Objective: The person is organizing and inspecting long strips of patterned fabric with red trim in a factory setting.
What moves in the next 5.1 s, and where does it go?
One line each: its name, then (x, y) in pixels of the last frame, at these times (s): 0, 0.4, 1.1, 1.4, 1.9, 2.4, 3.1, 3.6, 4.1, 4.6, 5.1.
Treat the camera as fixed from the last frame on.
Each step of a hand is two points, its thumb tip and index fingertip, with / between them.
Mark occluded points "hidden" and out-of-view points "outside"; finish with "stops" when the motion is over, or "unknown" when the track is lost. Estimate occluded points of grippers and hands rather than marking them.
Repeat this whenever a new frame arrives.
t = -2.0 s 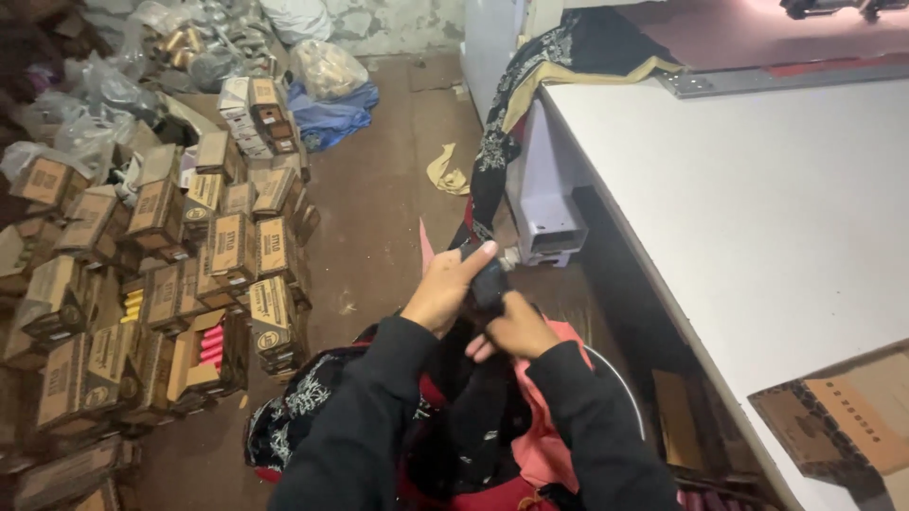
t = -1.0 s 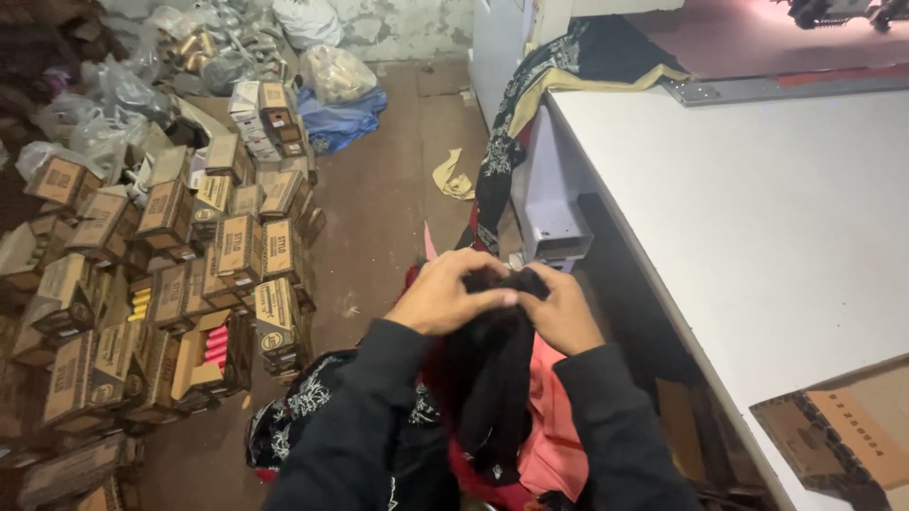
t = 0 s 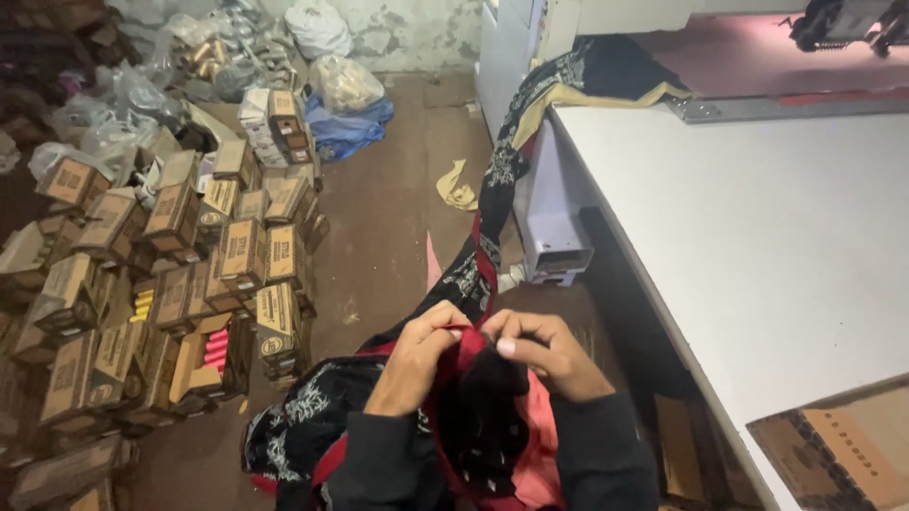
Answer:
long black embroidered fabric: (480, 397) (489, 390) (493, 376) (487, 371) (430, 368) (487, 345) (494, 361) (497, 355) (495, 356) (424, 400) (442, 398)
red fabric trim strip: (462, 348) (489, 337) (516, 304) (507, 291) (472, 298) (480, 365) (404, 352) (436, 353) (434, 353) (468, 330) (521, 336)
left hand: (458, 331)/(474, 341) (460, 322)/(477, 334) (492, 311)/(492, 301) (492, 301)/(489, 293) (471, 294)/(465, 299) (425, 294)/(420, 299) (247, 308)/(254, 313) (327, 269)/(313, 275) (413, 356)/(403, 357) (417, 288)/(438, 286) (475, 355)/(470, 356)
right hand: (498, 345)/(503, 357) (498, 333)/(490, 343) (500, 310)/(499, 323) (498, 302)/(488, 311) (481, 310)/(484, 322) (496, 293)/(498, 297) (706, 285)/(715, 294) (639, 236)/(645, 242) (582, 247)/(608, 227) (473, 336)/(457, 330) (521, 316)/(497, 329)

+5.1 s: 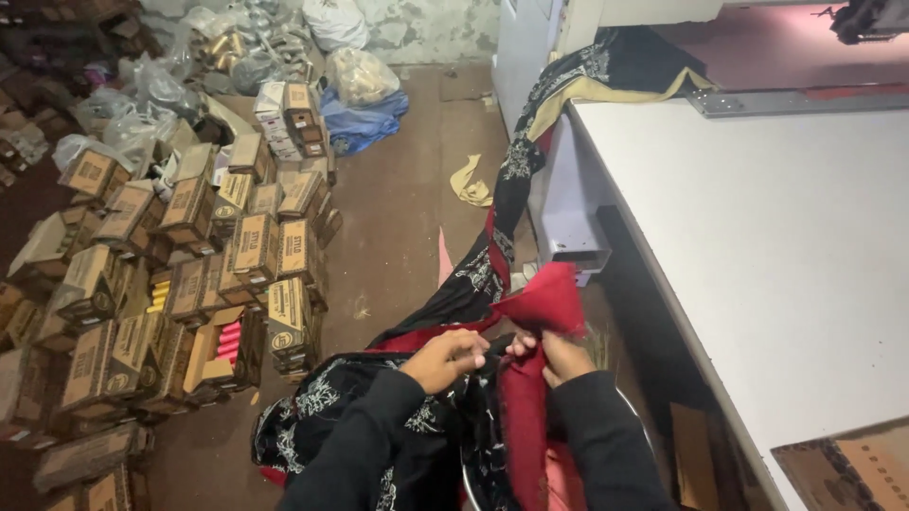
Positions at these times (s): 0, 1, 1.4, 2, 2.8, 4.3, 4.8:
long black embroidered fabric: (447, 405) (431, 396) (431, 410) (425, 421) (429, 397) (415, 380) (425, 358)
red fabric trim strip: (528, 355) (513, 340) (509, 346) (486, 333) (492, 349) (463, 404) (452, 405)
left hand: (483, 362)/(477, 362) (477, 298)/(472, 313) (468, 347)/(461, 346) (472, 330)/(446, 355) (411, 254)/(404, 296) (432, 229)/(425, 275) (413, 232)/(392, 277)
right hand: (532, 323)/(507, 335) (540, 231)/(558, 266) (520, 261)/(508, 281) (515, 275)/(514, 307) (522, 294)/(518, 251) (445, 347)/(455, 369) (446, 359)/(446, 366)

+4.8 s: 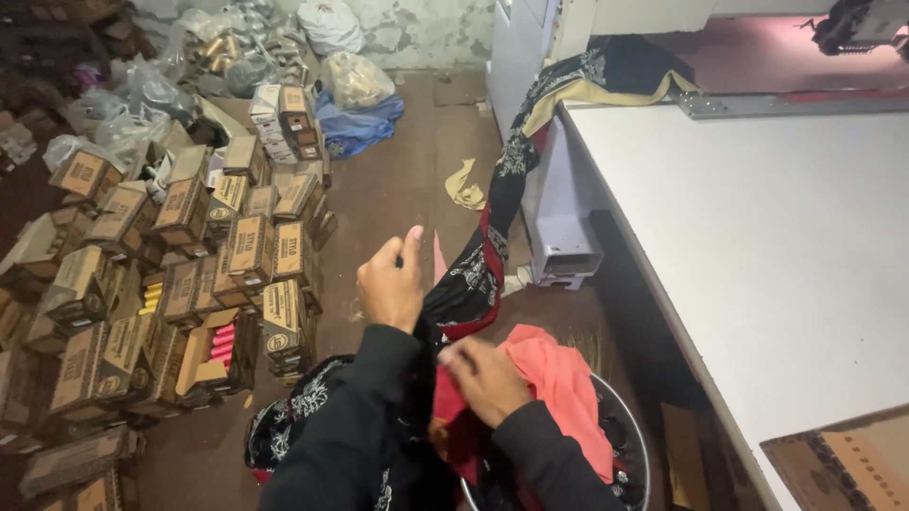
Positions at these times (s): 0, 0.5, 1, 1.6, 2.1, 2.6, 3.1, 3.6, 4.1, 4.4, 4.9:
long black embroidered fabric: (426, 355) (413, 386) (393, 384) (448, 401) (431, 379) (435, 400) (388, 383) (390, 385) (457, 381) (463, 376) (434, 367)
red fabric trim strip: (452, 402) (468, 401) (493, 384) (495, 365) (481, 401) (508, 422) (509, 432) (508, 435) (526, 391) (530, 386) (529, 404)
left hand: (414, 231)/(393, 275) (403, 254)/(378, 283) (483, 324)/(468, 355) (481, 255)/(459, 292) (418, 200)/(410, 253) (483, 292)/(479, 305) (490, 332)/(475, 344) (457, 297)/(453, 336) (450, 154)/(449, 220) (476, 196)/(453, 236) (403, 201)/(407, 258)
right hand: (446, 356)/(446, 363) (461, 351)/(465, 366) (486, 314)/(499, 346) (490, 263)/(516, 303) (467, 314)/(472, 323) (472, 339)/(485, 356) (487, 306)/(502, 349) (480, 299)/(495, 338) (504, 182)/(527, 237) (503, 217)/(519, 265) (516, 297)/(518, 291)

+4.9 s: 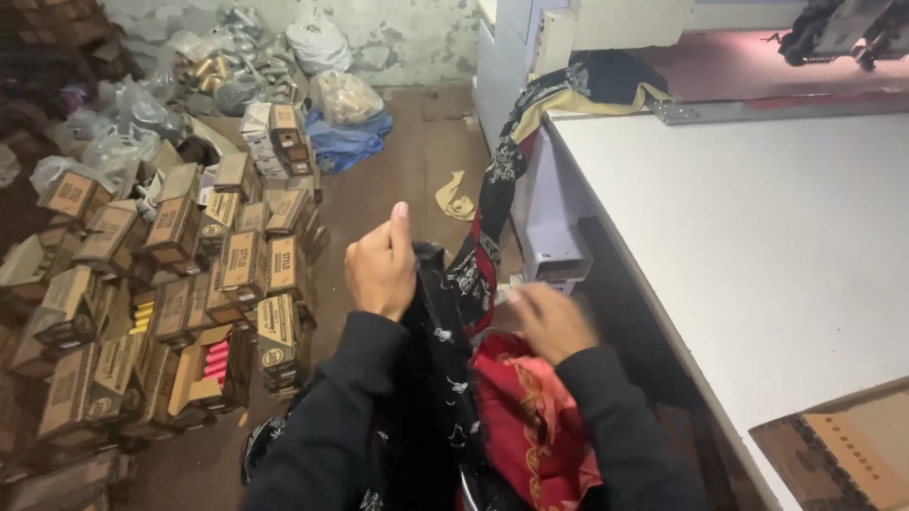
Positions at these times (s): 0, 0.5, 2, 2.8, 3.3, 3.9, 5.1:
long black embroidered fabric: (433, 369) (451, 360) (448, 409) (453, 400) (420, 402) (492, 372) (467, 301)
red fabric trim strip: (525, 405) (549, 433) (540, 473) (543, 481) (535, 472) (566, 364) (550, 277)
left hand: (399, 209)/(404, 264) (391, 248)/(384, 285) (427, 271)/(425, 305) (411, 281)/(402, 312) (512, 364)/(500, 392) (531, 135)/(508, 178) (519, 38)/(481, 90)
right hand: (510, 300)/(511, 295) (499, 312)/(504, 345) (464, 370)/(455, 372) (518, 374)/(509, 372) (512, 379)/(520, 391) (548, 163)/(554, 184) (519, 59)/(542, 100)

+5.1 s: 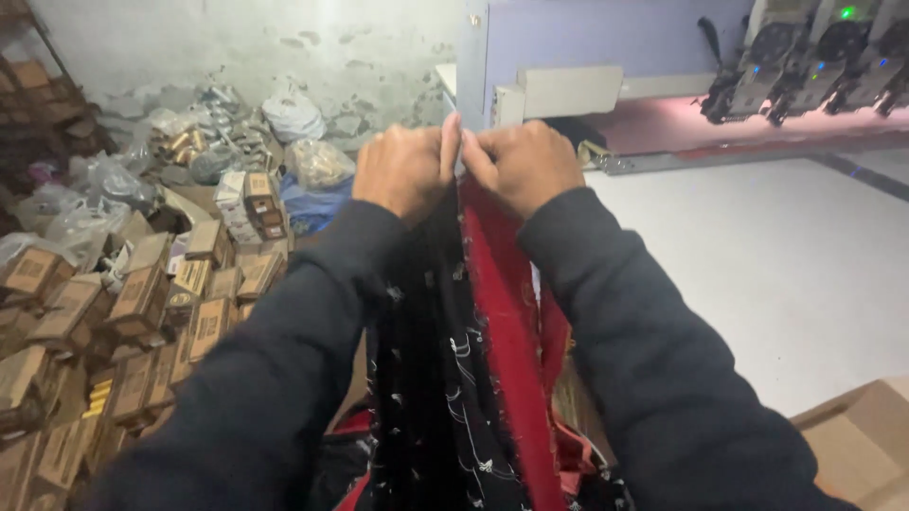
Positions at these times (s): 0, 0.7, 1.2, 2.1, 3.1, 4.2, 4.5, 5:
long black embroidered fabric: (433, 355) (407, 310) (389, 270) (423, 409) (423, 411) (399, 432) (410, 449) (430, 467)
red fabric trim strip: (508, 326) (483, 296) (481, 256) (484, 395) (508, 477) (503, 455) (541, 467) outside
left hand: (462, 125)/(435, 165) (447, 116)/(422, 156) (425, 28)/(404, 81) (422, 303)/(420, 340) (388, 272)/(403, 330) (470, 362)/(464, 408) (325, 393)/(346, 439) (390, 362)/(416, 410)
right hand: (464, 141)/(488, 172) (444, 135)/(462, 169) (435, 50)/(450, 77) (516, 329)/(525, 330) (476, 399)/(468, 397) (504, 368)/(506, 398) (627, 401)/(622, 423) (491, 485)/(482, 479)

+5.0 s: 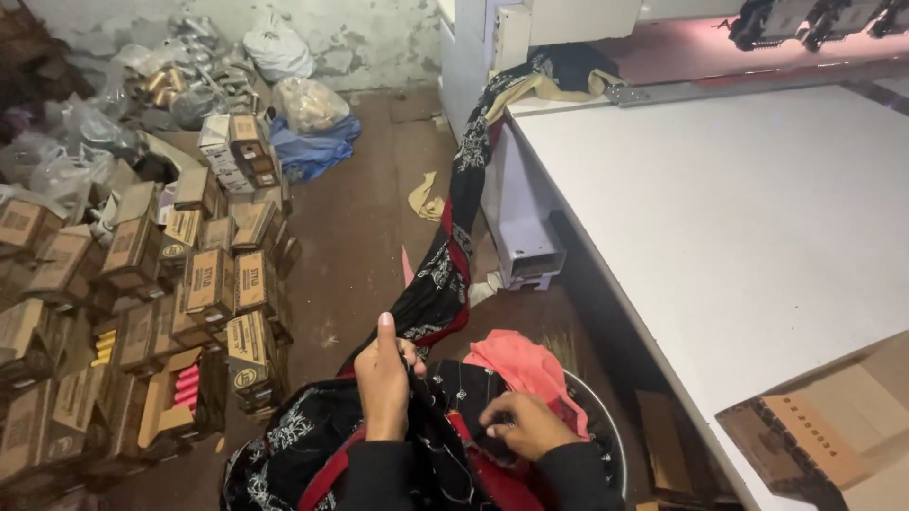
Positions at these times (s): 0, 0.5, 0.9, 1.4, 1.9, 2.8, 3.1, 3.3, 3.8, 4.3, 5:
long black embroidered fabric: (426, 419) (435, 423) (416, 412) (404, 394) (431, 404) (415, 403) (404, 392) (404, 389) (413, 408) (442, 414) (466, 413)
red fabric trim strip: (497, 476) (525, 467) (524, 465) (519, 399) (507, 423) (524, 443) (527, 391) (511, 395) (535, 416) (513, 407) (535, 413)
left hand: (383, 315)/(411, 363) (396, 333)/(400, 362) (492, 387)/(492, 418) (473, 299)/(463, 349) (399, 320)/(399, 339) (496, 368)/(490, 399) (466, 284)/(479, 342) (473, 298)/(457, 342) (493, 329)/(478, 371) (412, 320)/(396, 356) (460, 353)/(462, 339)
right hand: (490, 432)/(481, 425) (501, 410)/(494, 412) (516, 391)/(509, 396) (518, 316)/(497, 336) (535, 390)/(539, 372) (517, 380)/(507, 380) (524, 327)/(509, 326) (505, 340)/(487, 334) (535, 326)/(546, 362) (526, 391)/(531, 361) (545, 394)/(534, 393)

